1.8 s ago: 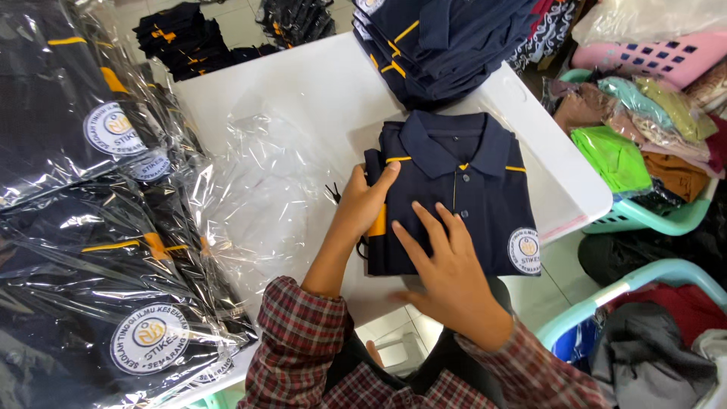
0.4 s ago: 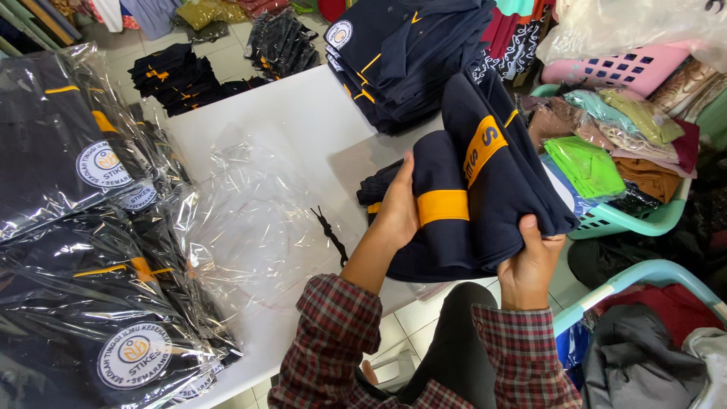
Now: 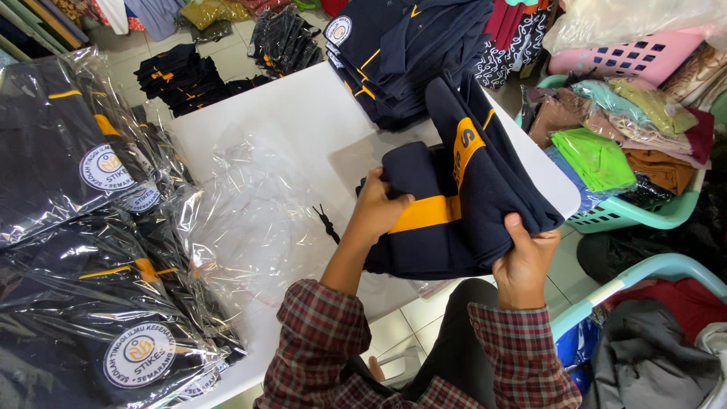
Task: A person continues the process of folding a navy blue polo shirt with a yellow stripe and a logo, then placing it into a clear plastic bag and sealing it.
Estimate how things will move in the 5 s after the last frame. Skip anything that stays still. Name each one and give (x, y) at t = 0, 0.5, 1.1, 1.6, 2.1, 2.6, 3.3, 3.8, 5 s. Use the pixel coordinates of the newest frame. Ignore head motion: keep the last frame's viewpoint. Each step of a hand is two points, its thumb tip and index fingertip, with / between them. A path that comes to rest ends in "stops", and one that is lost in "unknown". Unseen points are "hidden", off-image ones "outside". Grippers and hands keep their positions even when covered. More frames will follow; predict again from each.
folded navy polo shirt set with yellow stripe: (468, 191) (438, 204) (431, 205) (441, 202) (437, 219) (447, 215) (440, 230) (431, 238) (537, 257)
clear plastic bag: (252, 227) (252, 227) (252, 227) (252, 227) (252, 227) (252, 227) (252, 227) (252, 227) (314, 174)
left hand: (416, 196)/(383, 170) (375, 181)/(370, 182) (404, 198)/(352, 192) (410, 200)/(361, 179) (406, 220)/(361, 172) (408, 263)/(373, 177) (431, 263)/(359, 184) (418, 292)/(412, 241) (256, 227)/(248, 225)
right hand: (512, 208)/(527, 193) (413, 254)/(418, 234) (468, 207)/(500, 191) (472, 190)/(480, 184) (461, 230)/(493, 197) (423, 234)/(472, 186) (435, 263)/(454, 192) (412, 258)/(418, 241) (517, 284)/(531, 250)

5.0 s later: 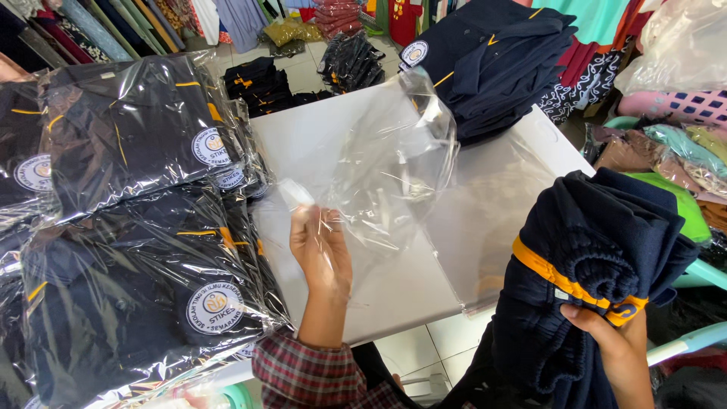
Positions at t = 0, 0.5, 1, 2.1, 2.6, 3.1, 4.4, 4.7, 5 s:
folded navy polo shirt set with yellow stripe: (591, 284) (588, 285) (566, 300) (466, 297) (455, 298) (449, 298) (471, 268) (455, 264) (457, 255)
clear plastic bag: (381, 170) (395, 198) (394, 178) (406, 180) (411, 187) (384, 187) (424, 187) (417, 194) (424, 187)
left hand: (317, 213)/(311, 210) (356, 247)/(306, 253) (376, 197)/(371, 184) (365, 225)/(411, 208) (433, 233)/(429, 210) (460, 242)/(449, 221) (419, 293)/(426, 287) (435, 288)/(452, 284) (448, 307)/(458, 289)
right hand: (565, 309)/(585, 276) (567, 312)/(591, 277) (556, 343)/(566, 276) (485, 355)/(500, 270) (469, 355)/(486, 273) (444, 329)/(457, 254) (458, 289)/(477, 263) (449, 291)/(462, 249) (446, 279)/(465, 240)

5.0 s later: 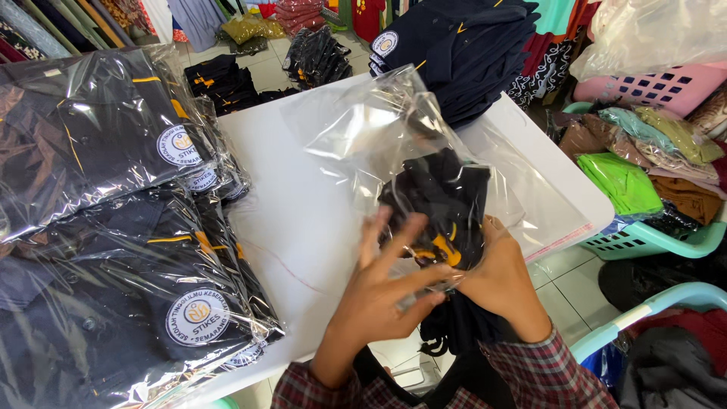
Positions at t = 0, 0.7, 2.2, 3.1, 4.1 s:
folded navy polo shirt set with yellow stripe: (443, 241) (412, 231) (408, 236) (430, 249) (430, 248)
clear plastic bag: (411, 173) (395, 179) (394, 191) (418, 208) (417, 206)
left hand: (442, 292)/(450, 273) (415, 263)/(419, 241) (445, 220)/(439, 235) (421, 282)/(422, 278) (415, 281)/(426, 276)
right hand: (435, 265)/(449, 226) (413, 254)/(442, 194) (439, 232)/(435, 185) (471, 218)/(446, 204) (546, 139)/(553, 133)

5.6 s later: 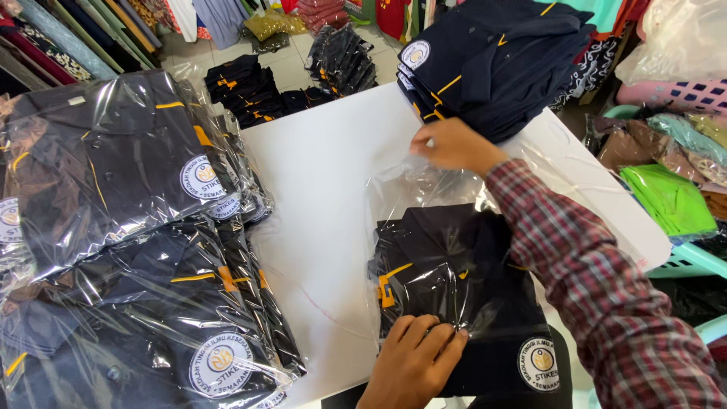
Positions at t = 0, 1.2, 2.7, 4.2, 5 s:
folded navy polo shirt set with yellow stripe: (457, 295) (462, 295) (456, 243) (417, 209) (419, 219)
clear plastic bag: (445, 248) (450, 241) (443, 220) (418, 249) (414, 263)
left hand: (453, 335)/(461, 331) (433, 331)/(431, 324) (375, 262)/(375, 256) (332, 231)/(334, 235) (337, 235)/(333, 233)
right hand: (414, 144)/(417, 151) (461, 130)/(449, 123) (515, 209)/(526, 216) (487, 219)/(496, 204) (446, 268)/(454, 280)

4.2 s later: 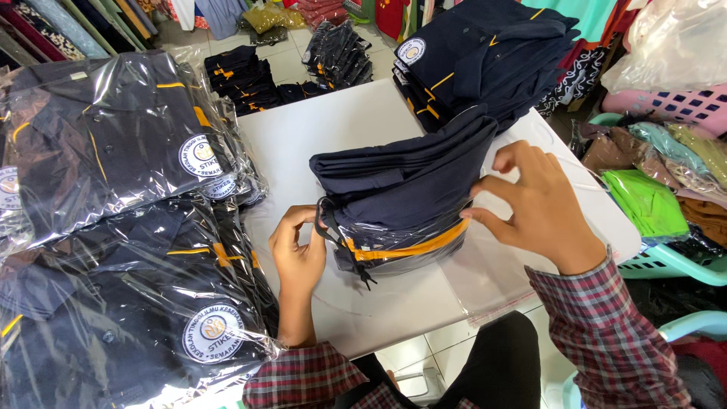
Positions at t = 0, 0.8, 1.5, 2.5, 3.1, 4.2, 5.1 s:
folded navy polo shirt set with yellow stripe: (400, 195) (402, 205) (408, 213) (412, 205) (410, 201) (403, 198) (404, 200)
clear plastic bag: (400, 233) (395, 246) (403, 244) (412, 232) (397, 245) (396, 257) (399, 259)
left hand: (319, 213)/(321, 218) (324, 218)/(320, 216) (322, 207)/(324, 207) (323, 204)/(323, 207) (342, 229)/(332, 235) (329, 227)/(337, 228) (335, 225)/(337, 229)
right hand: (464, 207)/(474, 194) (424, 250)/(431, 262) (483, 210)/(494, 197) (497, 159)/(507, 146) (377, 200)/(375, 208) (357, 240)/(333, 226) (368, 243)/(345, 239)

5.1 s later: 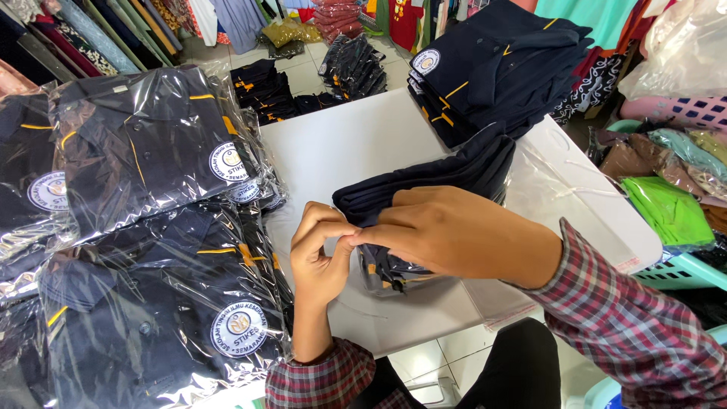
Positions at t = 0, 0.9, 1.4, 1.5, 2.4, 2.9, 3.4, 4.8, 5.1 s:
folded navy polo shirt set with yellow stripe: (423, 204) (412, 228) (411, 224) (412, 227) (423, 215) (432, 219) (422, 218) (423, 203) (429, 238)
clear plastic bag: (418, 261) (419, 260) (411, 263) (413, 263) (425, 246) (432, 231) (419, 229) (418, 195) (426, 224)
left hand: (356, 229)/(358, 233) (354, 231)/(357, 235) (354, 233)/(357, 236) (354, 233)/(357, 237) (350, 228)/(342, 205) (327, 197)/(333, 188) (313, 207)/(313, 200) (277, 210)/(239, 203) (279, 203)/(248, 192)
right hand: (388, 246)/(367, 241) (396, 194)/(410, 213) (404, 239)/(397, 214) (401, 229)/(389, 222) (498, 168)/(499, 161) (560, 126)/(557, 130) (514, 177)/(519, 175) (546, 124)/(571, 126) (545, 132)/(551, 130)

